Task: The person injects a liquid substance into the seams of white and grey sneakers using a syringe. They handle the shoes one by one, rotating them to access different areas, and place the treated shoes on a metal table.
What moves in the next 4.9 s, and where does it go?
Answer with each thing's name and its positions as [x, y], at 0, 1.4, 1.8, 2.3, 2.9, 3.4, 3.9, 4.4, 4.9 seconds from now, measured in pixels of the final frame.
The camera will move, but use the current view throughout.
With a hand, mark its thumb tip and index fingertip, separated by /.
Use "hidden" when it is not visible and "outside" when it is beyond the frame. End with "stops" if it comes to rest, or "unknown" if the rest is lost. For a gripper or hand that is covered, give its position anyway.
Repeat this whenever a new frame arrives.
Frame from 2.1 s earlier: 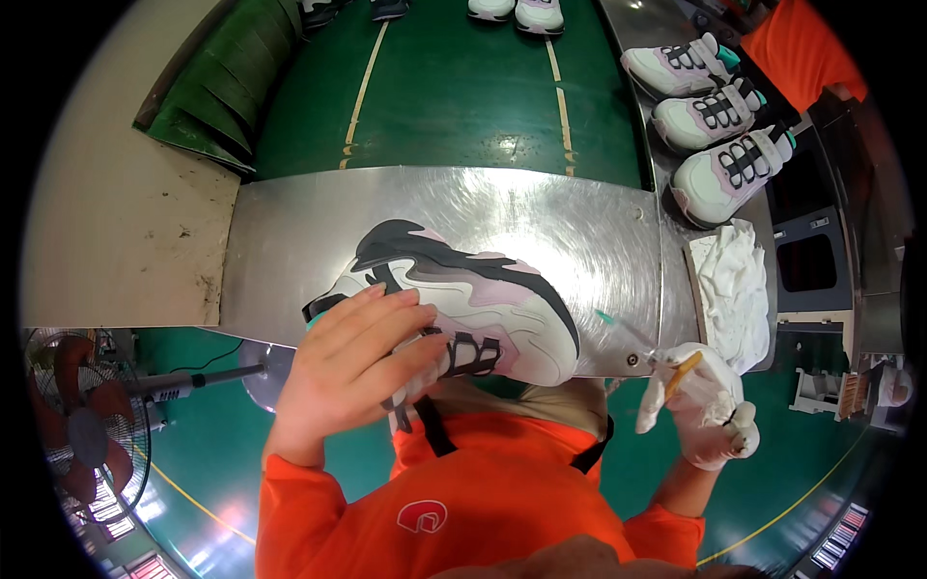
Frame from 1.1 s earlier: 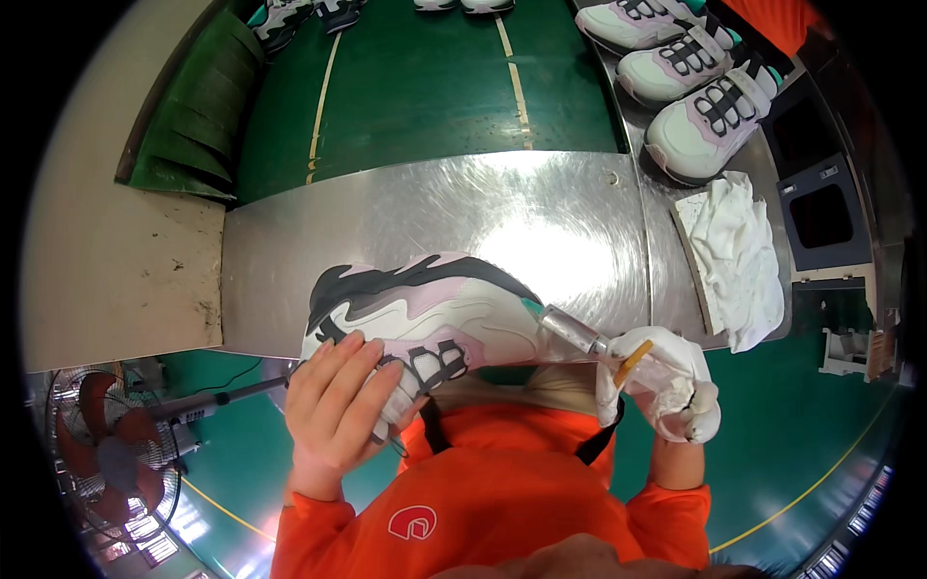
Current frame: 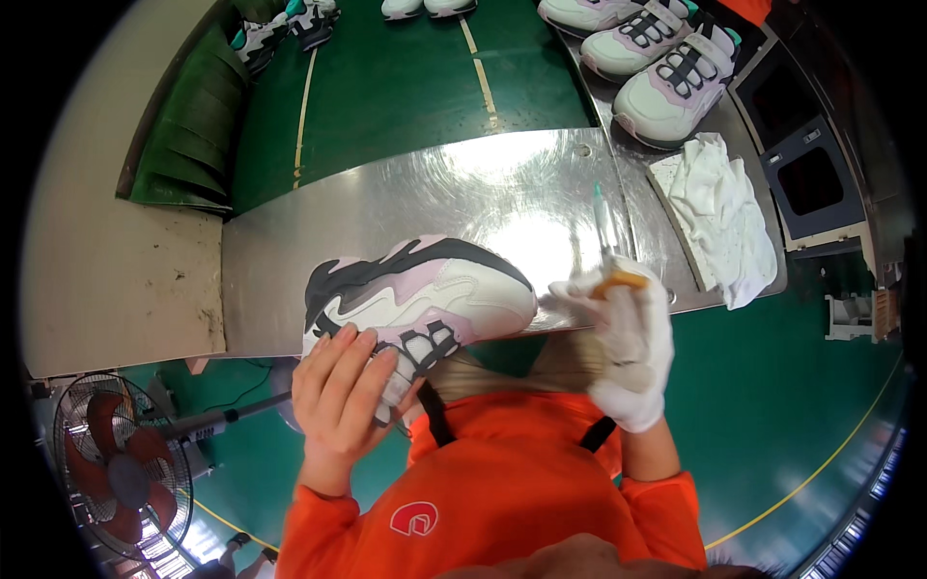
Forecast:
syringe with green tip: [610, 253] [587, 331] [593, 340] [583, 356] [574, 364] [554, 359] [535, 347] [612, 318] [561, 210]
white, grey and pink sneaker: [413, 311] [408, 306] [410, 305] [411, 303] [408, 303] [416, 285] [428, 255] [419, 285] [409, 303]
left hand: [405, 375]/[387, 354] [397, 369]/[376, 347] [397, 369]/[375, 348] [399, 370]/[377, 347] [399, 367]/[381, 346] [396, 343]/[373, 293] [377, 290]/[373, 223] [391, 342]/[373, 292] [397, 366]/[377, 341]
right hand: [575, 390]/[611, 259] [690, 426]/[599, 330] [677, 432]/[596, 334] [656, 476]/[594, 357] [601, 507]/[586, 372] [540, 483]/[547, 389] [521, 451]/[515, 380] [581, 451]/[604, 343] [533, 342]/[561, 215]

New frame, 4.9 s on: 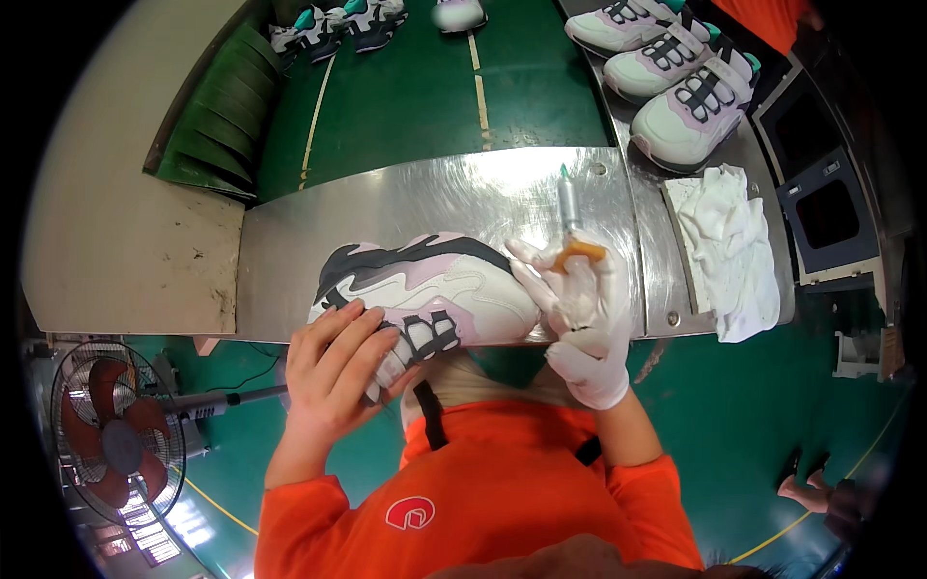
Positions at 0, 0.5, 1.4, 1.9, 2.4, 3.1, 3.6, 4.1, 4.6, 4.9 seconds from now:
syringe with green tip: [572, 224] [668, 276] [667, 293] [611, 243] [555, 216] [460, 201] [497, 198] [698, 265] [714, 267] [711, 268]
white, grey and pink sneaker: [420, 301] [430, 258] [415, 316] [423, 302] [402, 283] [382, 249] [392, 249] [447, 202] [507, 1] outside
left hand: [402, 360]/[385, 333] [391, 323]/[370, 255] [414, 262]/[441, 179] [435, 238]/[472, 153] [389, 213]/[425, 143] [305, 171]/[346, 139] [318, 168]/[351, 142] [408, 110]/[412, 122] [497, 19]/[511, 34] [590, 19]/[591, 57]
right hand: [534, 350]/[572, 229] [596, 371]/[665, 288] [793, 434]/[726, 371] [823, 447]/[710, 318] [792, 426]/[635, 243] [583, 293]/[477, 204] [609, 278]/[545, 196] [641, 321]/[692, 272] [639, 311]/[688, 270] [637, 310]/[688, 268]

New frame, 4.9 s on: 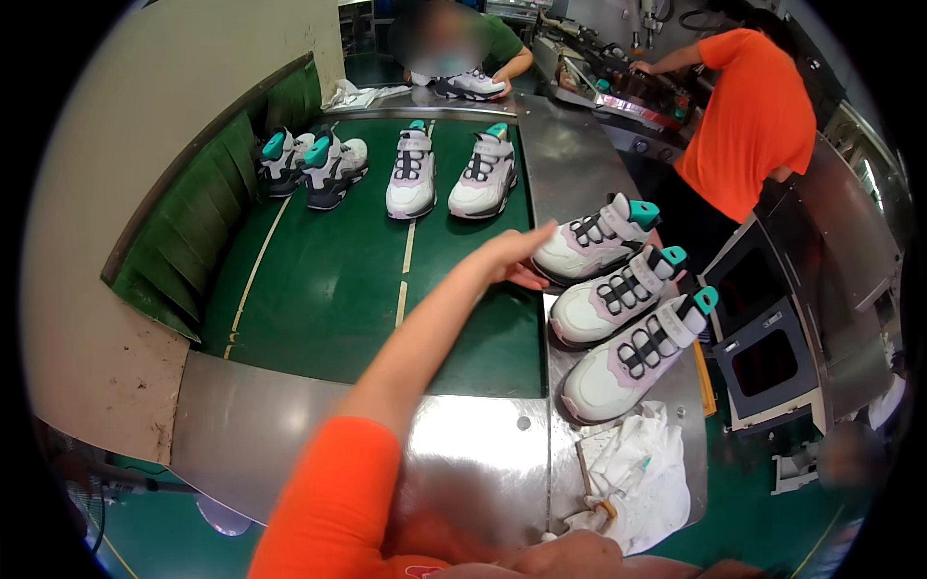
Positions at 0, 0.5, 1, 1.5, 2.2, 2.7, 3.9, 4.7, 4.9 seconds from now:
syringe with green tip: [620, 492] [617, 476] [607, 506] [627, 517] [468, 524] [440, 523] [524, 493] [377, 429] [372, 420]
white, grey and pink sneaker: [591, 243] [385, 328] [379, 478] [368, 529] [352, 527] [345, 524] [354, 528] [341, 526] [343, 525]
left hand: [553, 223]/[545, 259] [331, 341]/[342, 346] outside/[517, 571] [361, 558]/[365, 551] [326, 548]/[337, 540] stops
right hand: [544, 527]/[597, 493] [563, 509]/[612, 471] [573, 542]/[602, 502] [608, 565]/[622, 512] outside/[538, 568] outside/[467, 524] [612, 571]/[548, 484] [415, 522]/[383, 499] [413, 520]/[390, 500]

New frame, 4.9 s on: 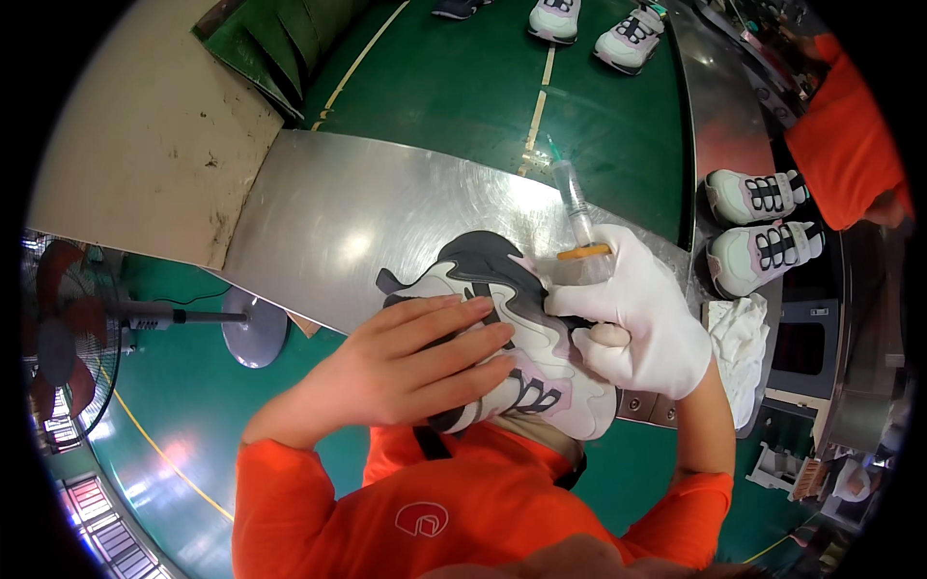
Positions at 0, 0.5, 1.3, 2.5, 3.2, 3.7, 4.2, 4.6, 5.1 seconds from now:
syringe with green tip: [577, 210] [616, 177] [626, 180] [549, 152] [742, 381] [700, 400] [632, 370] [621, 362] [634, 378]
right hand: [586, 339]/[568, 309] [596, 287]/[597, 266] [606, 296]/[609, 278] [555, 266]/[555, 239] [704, 427]/[741, 373] [709, 447]/[705, 397] [725, 499]/[662, 372] [712, 476]/[653, 361] [714, 492]/[657, 381]

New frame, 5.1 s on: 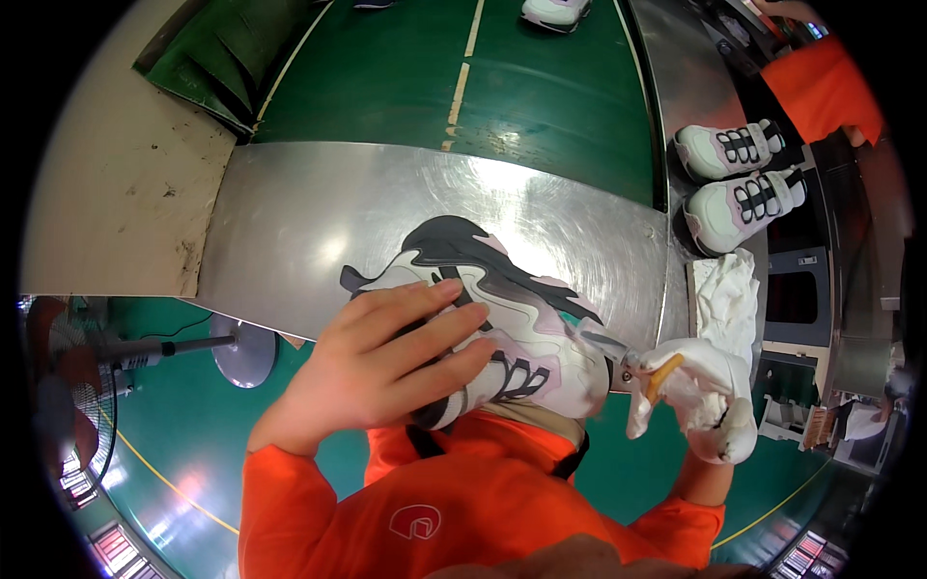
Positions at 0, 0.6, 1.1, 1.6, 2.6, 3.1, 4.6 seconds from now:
syringe with green tip: [620, 352] [644, 377] [643, 391] [643, 411] [581, 391] [578, 387] [595, 271]
white, grey and pink sneaker: [485, 321] [495, 328] [490, 347] [494, 344] [528, 304] [545, 310] [476, 275]
left hand: [450, 360]/[472, 348] [452, 367]/[471, 346] [461, 408]/[455, 372] [466, 408]/[462, 386] [493, 336]/[488, 268] [585, 315]/[585, 248] [422, 160]/[449, 122]
right hand: [719, 464]/[645, 351] [731, 465]/[664, 376] [711, 463]/[652, 387] [690, 496]/[639, 410] [543, 482]/[569, 419] [537, 473]/[570, 412] [684, 416]/[621, 284]

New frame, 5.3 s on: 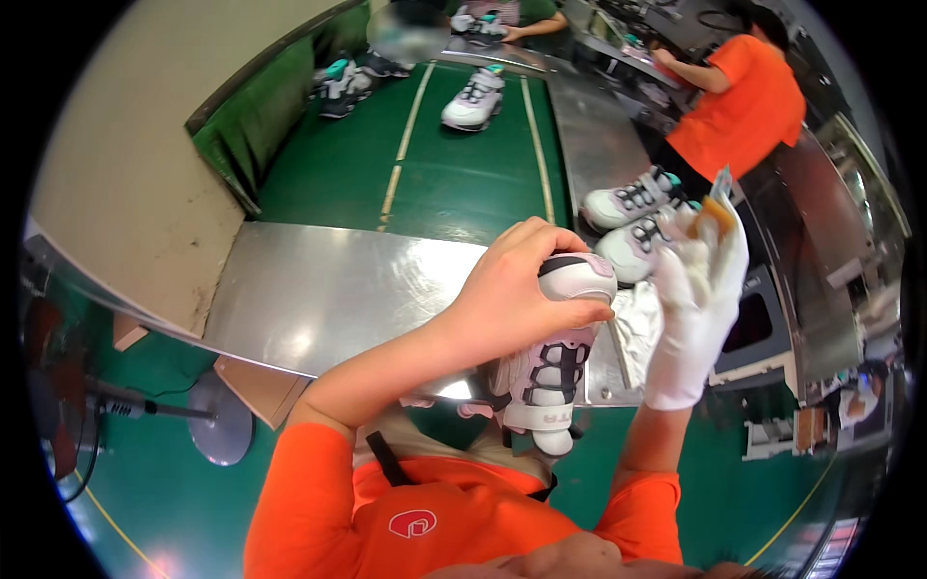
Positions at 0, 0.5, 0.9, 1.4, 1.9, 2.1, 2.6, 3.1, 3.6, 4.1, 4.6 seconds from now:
syringe with green tip: [717, 207] [733, 201] [710, 287] [637, 360] [647, 367] [639, 367] [638, 341] [635, 364] [650, 358] [587, 381] [560, 383]
white, grey and pink sneaker: [550, 352] [583, 406] [549, 331] [500, 255] [519, 113] stops
white, grey and pink sneaker: [632, 200] [632, 200] [632, 200] [632, 200] [632, 200] [632, 200] [537, 230] [505, 326] [430, 361] stops
left hand: [593, 314]/[576, 258] [627, 375]/[625, 329] [580, 293]/[572, 239] [502, 178]/[495, 169] [504, 125]/[504, 145] [572, 158]/[555, 161] [555, 248]/[523, 205] [488, 361]/[510, 286] [402, 408]/[405, 401] [398, 405]/[406, 400] [390, 405]/[402, 398]
right hand: [658, 248]/[712, 198] [667, 237]/[713, 198] [646, 312]/[704, 280] [591, 378]/[641, 353] [578, 398]/[629, 371] [577, 394]/[628, 372] [598, 370]/[639, 338] [619, 395]/[633, 360] [638, 404]/[648, 362] [700, 423]/[604, 385] [664, 437]/[574, 389]

